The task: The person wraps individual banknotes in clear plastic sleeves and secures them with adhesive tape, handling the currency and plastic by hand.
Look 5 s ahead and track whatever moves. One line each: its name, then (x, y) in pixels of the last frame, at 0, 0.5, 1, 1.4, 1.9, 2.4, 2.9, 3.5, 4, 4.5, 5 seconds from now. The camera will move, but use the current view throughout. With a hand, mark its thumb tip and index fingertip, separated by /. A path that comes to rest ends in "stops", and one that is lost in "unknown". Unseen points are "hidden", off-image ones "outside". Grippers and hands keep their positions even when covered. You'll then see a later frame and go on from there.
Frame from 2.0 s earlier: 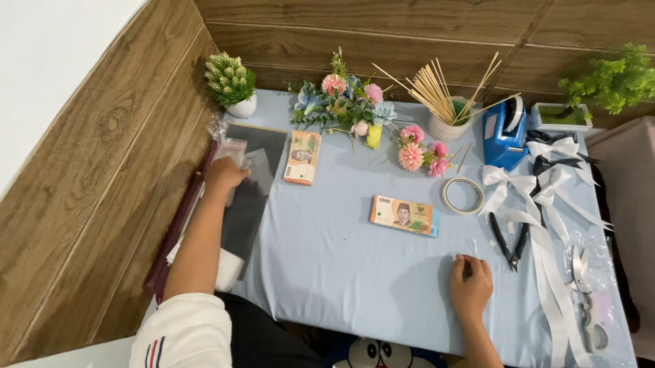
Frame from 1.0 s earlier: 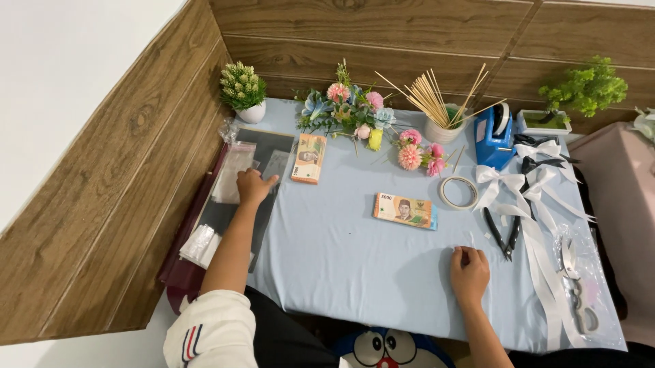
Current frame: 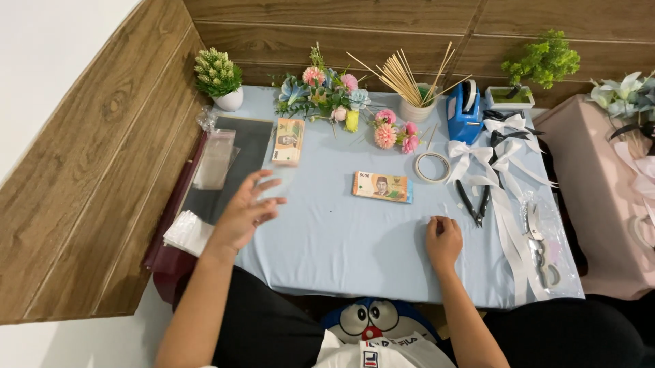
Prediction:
clear plastic sleeve: (272, 186) (376, 223) (376, 230) (370, 227) (368, 227) (373, 253) (371, 247) (353, 250) (369, 243) (357, 238) (328, 210)
left hand: (274, 203)/(267, 173) (378, 227)/(385, 216) (375, 237)/(377, 232) (373, 238)/(374, 235) (371, 234)/(370, 235) (379, 239)/(377, 240) (377, 238)/(375, 239) (362, 234)/(360, 234) (374, 256)/(376, 231) (351, 226)/(351, 223) (318, 210)/(319, 206)
right hand: (435, 220)/(435, 222) (407, 225)/(418, 193) (386, 240)/(387, 226) (375, 240)/(375, 234) (373, 236)/(372, 233) (381, 240)/(379, 237) (383, 234)/(383, 236) (397, 219)/(396, 218) (379, 249)/(374, 247) (368, 253)/(364, 233) (402, 198)/(407, 178)

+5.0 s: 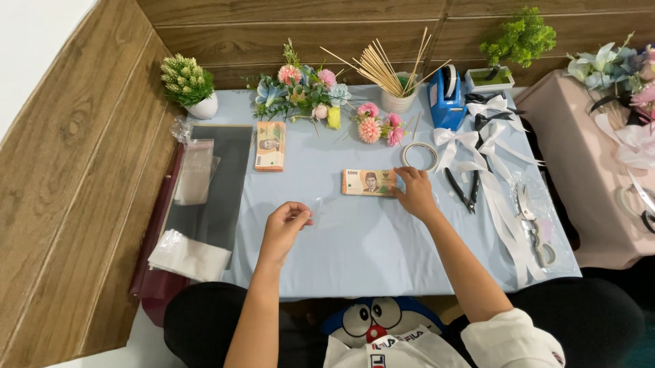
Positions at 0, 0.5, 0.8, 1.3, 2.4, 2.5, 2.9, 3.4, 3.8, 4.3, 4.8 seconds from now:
clear plastic sleeve: (318, 213) (294, 208) (297, 209) (306, 210) (310, 210) (312, 209) (315, 211) (316, 220) (318, 222) (321, 223) (328, 222)
orange 5000 rupiah banknote: (369, 182) (369, 181) (367, 183) (340, 215) (317, 239) (319, 238) (322, 236) (321, 233) (321, 233) (323, 231) (328, 227)
left hand: (308, 214)/(308, 210) (296, 209)/(292, 198) (295, 207)/(292, 196) (304, 206)/(300, 192) (315, 211)/(309, 197) (314, 210)/(309, 196) (314, 215)/(309, 196) (315, 214)/(305, 195) (316, 214)/(301, 195) (317, 217)/(303, 194) (319, 216)/(312, 195)
right hand: (392, 191)/(395, 170) (388, 191)/(394, 173) (389, 180)/(390, 178) (374, 233)/(368, 220) (350, 260)/(334, 250) (352, 260)/(335, 249) (352, 261)/(337, 246) (348, 258)/(336, 243) (348, 259)/(336, 243) (347, 255)/(336, 238) (349, 249)/(339, 230)

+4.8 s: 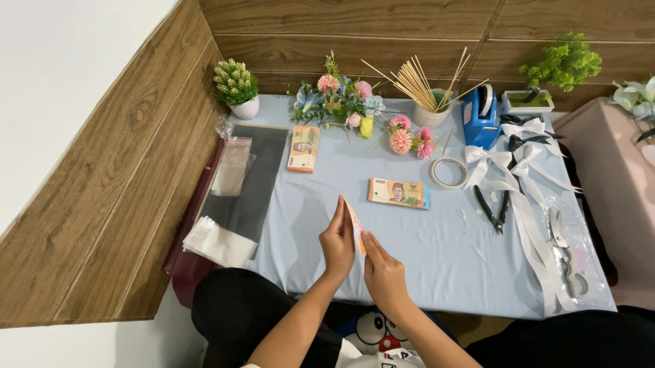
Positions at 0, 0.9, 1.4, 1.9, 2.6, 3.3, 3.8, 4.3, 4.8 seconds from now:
clear plastic sleeve: (354, 225) (361, 205) (364, 217) (361, 220) (359, 218) (351, 216) (387, 224) (399, 230) (382, 248)
orange 5000 rupiah banknote: (355, 227) (361, 205) (364, 217) (361, 220) (359, 218) (349, 216) (387, 224) (399, 230) (382, 248)
left hand: (346, 218)/(341, 197) (372, 237)/(372, 209) (348, 209)/(332, 202) (348, 209)/(334, 201) (353, 212)/(338, 202) (332, 208)/(329, 202) (384, 242)/(390, 244) (404, 264)/(388, 234) (381, 238)/(378, 236)
right hand: (371, 253)/(363, 234) (376, 233)/(376, 220) (375, 232)/(379, 243) (372, 233)/(374, 236) (366, 235)/(374, 242) (384, 231)/(387, 232) (387, 219)/(384, 225) (408, 204)/(401, 207) (379, 221)/(377, 216)

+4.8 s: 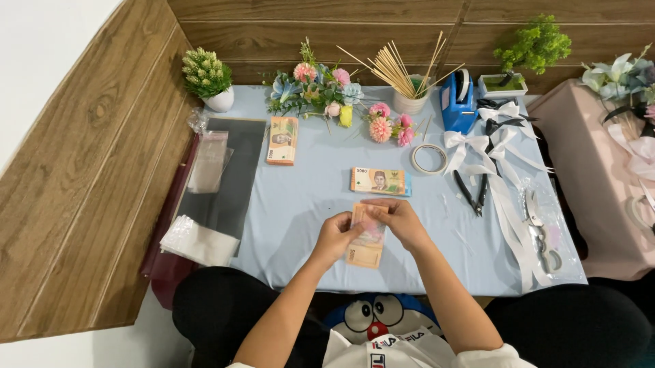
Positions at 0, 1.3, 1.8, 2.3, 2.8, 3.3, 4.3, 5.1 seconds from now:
clear plastic sleeve: (366, 235) (364, 228) (363, 226) (364, 225) (362, 225) (360, 226) (364, 250) (269, 152)
orange 5000 rupiah banknote: (366, 235) (364, 228) (363, 226) (364, 225) (362, 225) (360, 226) (364, 250) (269, 152)
left hand: (366, 225)/(362, 223) (358, 213)/(359, 207) (356, 208)/(357, 204) (354, 208)/(353, 204) (354, 211)/(352, 206) (351, 212)/(351, 208) (362, 225)/(360, 215) (268, 140)/(257, 135)
right hand: (362, 208)/(361, 203) (370, 213)/(371, 203) (372, 210)/(375, 201) (370, 210)/(372, 201) (369, 211)/(373, 202) (369, 213)/(371, 206) (381, 225)/(381, 224) (433, 213)/(432, 213)

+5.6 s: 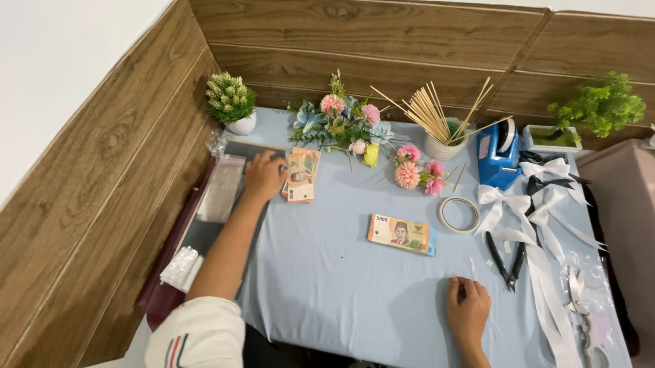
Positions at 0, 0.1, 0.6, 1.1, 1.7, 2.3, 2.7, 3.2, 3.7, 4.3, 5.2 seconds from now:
clear plastic sleeve: (222, 187) (222, 187) (224, 188) (218, 193) (360, 282) (371, 299) (370, 310) (370, 325) (372, 323) (375, 321) (340, 289)
left hand: (287, 172)/(284, 166) (258, 175)/(248, 168) (214, 197)/(205, 194) (198, 195)/(204, 190) (354, 285)/(362, 282) (377, 298)/(378, 297) (374, 299)/(373, 299) (373, 304)/(374, 303) (369, 305)/(368, 304) (370, 326)/(366, 282) (324, 271)/(327, 266)
right hand: (455, 282)/(454, 283) (456, 282)/(455, 283) (456, 281)/(455, 282) (454, 281)/(453, 283) (449, 293)/(448, 285) (380, 305)/(378, 303) (378, 301)/(379, 299) (383, 295)/(381, 295) (401, 281)/(399, 283) (387, 308)/(385, 305) (417, 243)/(419, 223)

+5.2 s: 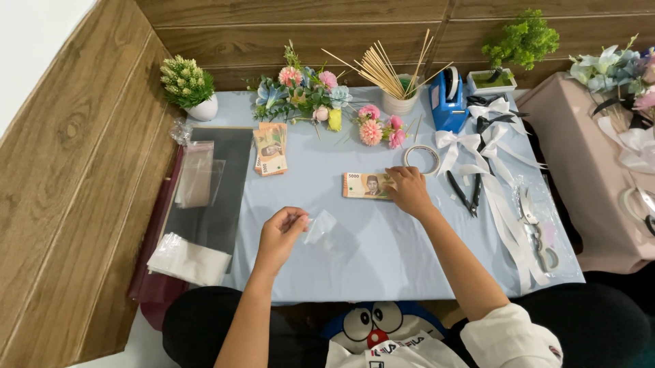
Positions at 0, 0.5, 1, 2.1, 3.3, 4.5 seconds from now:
clear plastic sleeve: (320, 227) (292, 217) (294, 213) (305, 213) (315, 222) (338, 210)
orange 5000 rupiah banknote: (370, 185) (371, 184) (367, 184) (310, 247) (315, 231) (336, 213)
left hand: (304, 219)/(306, 214) (282, 208)/(286, 209) (290, 210)/(284, 201) (310, 216)/(298, 197) (316, 222)/(305, 198) (360, 243)/(344, 218)
right hand: (387, 190)/(387, 171) (383, 190)/(387, 174) (383, 188)/(384, 180) (346, 263)/(322, 252) (340, 254)/(322, 231) (357, 226)/(357, 230)

